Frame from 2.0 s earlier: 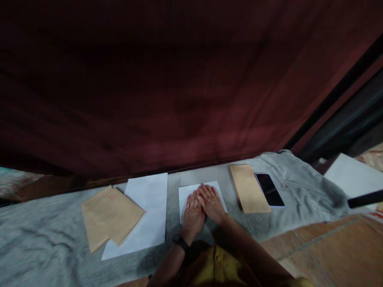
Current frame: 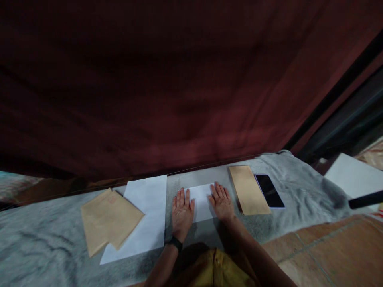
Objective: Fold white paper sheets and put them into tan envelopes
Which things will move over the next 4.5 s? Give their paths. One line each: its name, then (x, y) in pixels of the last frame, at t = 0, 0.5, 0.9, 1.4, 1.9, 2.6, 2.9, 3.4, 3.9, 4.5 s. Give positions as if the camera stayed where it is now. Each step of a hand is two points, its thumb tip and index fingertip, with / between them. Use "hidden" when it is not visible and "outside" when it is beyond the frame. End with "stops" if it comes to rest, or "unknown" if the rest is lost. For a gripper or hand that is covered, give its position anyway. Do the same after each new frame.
left hand: (191, 202)/(187, 190) (206, 202)/(205, 189) (195, 202)/(191, 191) (192, 204)/(186, 192) (192, 204)/(187, 192) (207, 205)/(206, 192) (206, 201)/(205, 190) (194, 206)/(191, 194) (185, 225)/(195, 215) (199, 221)/(198, 206)
right hand: (211, 197)/(212, 186) (213, 197)/(214, 186) (213, 197)/(214, 186) (203, 204)/(203, 192) (211, 209)/(211, 196) (218, 211)/(218, 197) (218, 210)/(218, 197) (217, 210)/(218, 196) (218, 211)/(219, 197) (219, 206)/(216, 199)

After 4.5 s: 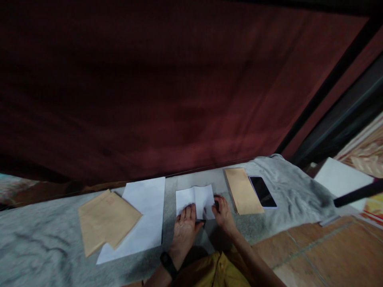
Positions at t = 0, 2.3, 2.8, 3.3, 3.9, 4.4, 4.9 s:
left hand: (196, 221)/(195, 206) (194, 218)/(196, 225) (196, 218)/(195, 205) (195, 215)/(196, 201) (193, 207)/(190, 195) stops
right hand: (215, 206)/(213, 199) (216, 206)/(218, 195) (220, 208)/(218, 197) (202, 213)/(199, 201) (203, 209)/(202, 197) stops

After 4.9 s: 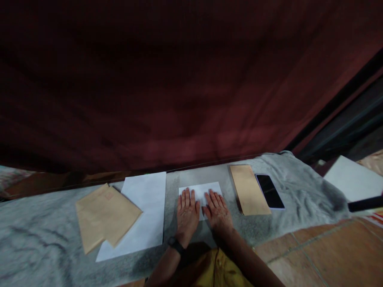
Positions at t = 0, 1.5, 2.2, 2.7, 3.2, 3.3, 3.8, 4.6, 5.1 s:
left hand: (196, 204)/(195, 191) (197, 200)/(196, 188) (199, 200)/(200, 189) (207, 200)/(207, 188) (197, 203)/(197, 191) (194, 204)/(193, 192) (192, 206)/(190, 193) (192, 206)/(190, 194) (202, 202)/(201, 190)

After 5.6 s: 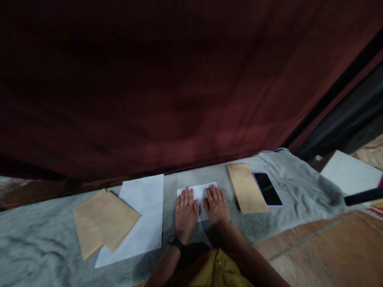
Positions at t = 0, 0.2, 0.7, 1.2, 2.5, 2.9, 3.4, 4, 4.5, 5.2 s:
left hand: (195, 203)/(192, 191) (194, 204)/(193, 191) (195, 203)/(193, 191) (194, 203)/(192, 191) (199, 206)/(197, 193) (198, 207)/(196, 194) (192, 205)/(190, 193) (183, 210)/(179, 198) (184, 208)/(178, 200) (179, 203)/(183, 198)
right hand: (205, 201)/(206, 190) (199, 200)/(199, 189) (205, 198)/(206, 188) (214, 201)/(216, 188) (213, 211)/(215, 197) (206, 204)/(207, 192) (207, 198)/(207, 188) (215, 201)/(217, 189) (206, 219)/(205, 205) (215, 203)/(207, 197)

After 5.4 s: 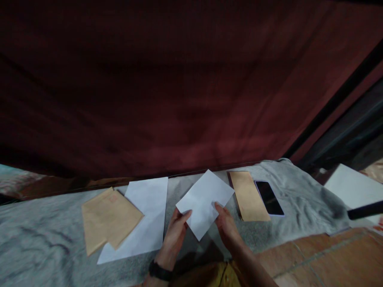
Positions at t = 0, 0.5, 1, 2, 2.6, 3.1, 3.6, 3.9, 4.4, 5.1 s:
folded white paper sheet: (205, 203) (202, 211) (202, 211) (202, 212) (203, 211) (200, 190) (211, 221) (208, 221) (207, 220) (206, 212)
left hand: (189, 211)/(189, 202) (184, 208)/(183, 192) (204, 217)/(204, 204) (202, 239)/(207, 225) (186, 213)/(182, 209) (180, 205)/(182, 201) (197, 245)/(207, 240) (192, 244)/(205, 235) (190, 245)/(200, 242) (193, 215)/(194, 216)
right hand: (218, 204)/(209, 203) (221, 218)/(222, 212) (217, 218)/(213, 206) (209, 230)/(203, 217) (213, 240)/(206, 226) (220, 227)/(218, 211) (217, 236)/(214, 220) (215, 230)/(211, 219) (217, 237)/(212, 223) (220, 216)/(221, 216)

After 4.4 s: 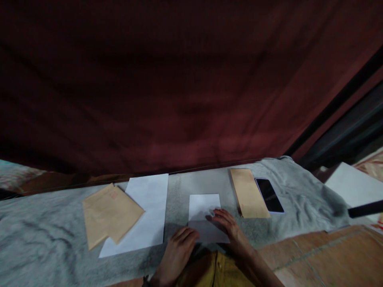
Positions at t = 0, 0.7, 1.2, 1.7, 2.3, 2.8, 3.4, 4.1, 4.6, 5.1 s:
folded white paper sheet: (207, 217) (206, 208) stops
left hand: (190, 240)/(200, 238) (193, 211)/(194, 212) (192, 208)/(190, 203) (193, 209)/(193, 203) (203, 211)/(197, 197) (199, 213)/(196, 198) (199, 213)/(193, 199) (193, 213)/(191, 199) (205, 215)/(204, 201) (196, 215)/(192, 201)
right hand: (217, 233)/(212, 220) (220, 212)/(221, 213) (220, 210)/(222, 207) (210, 215)/(209, 203) (216, 216)/(215, 201) (206, 215)/(205, 200) (210, 214)/(211, 200) (213, 213)/(217, 199) stops

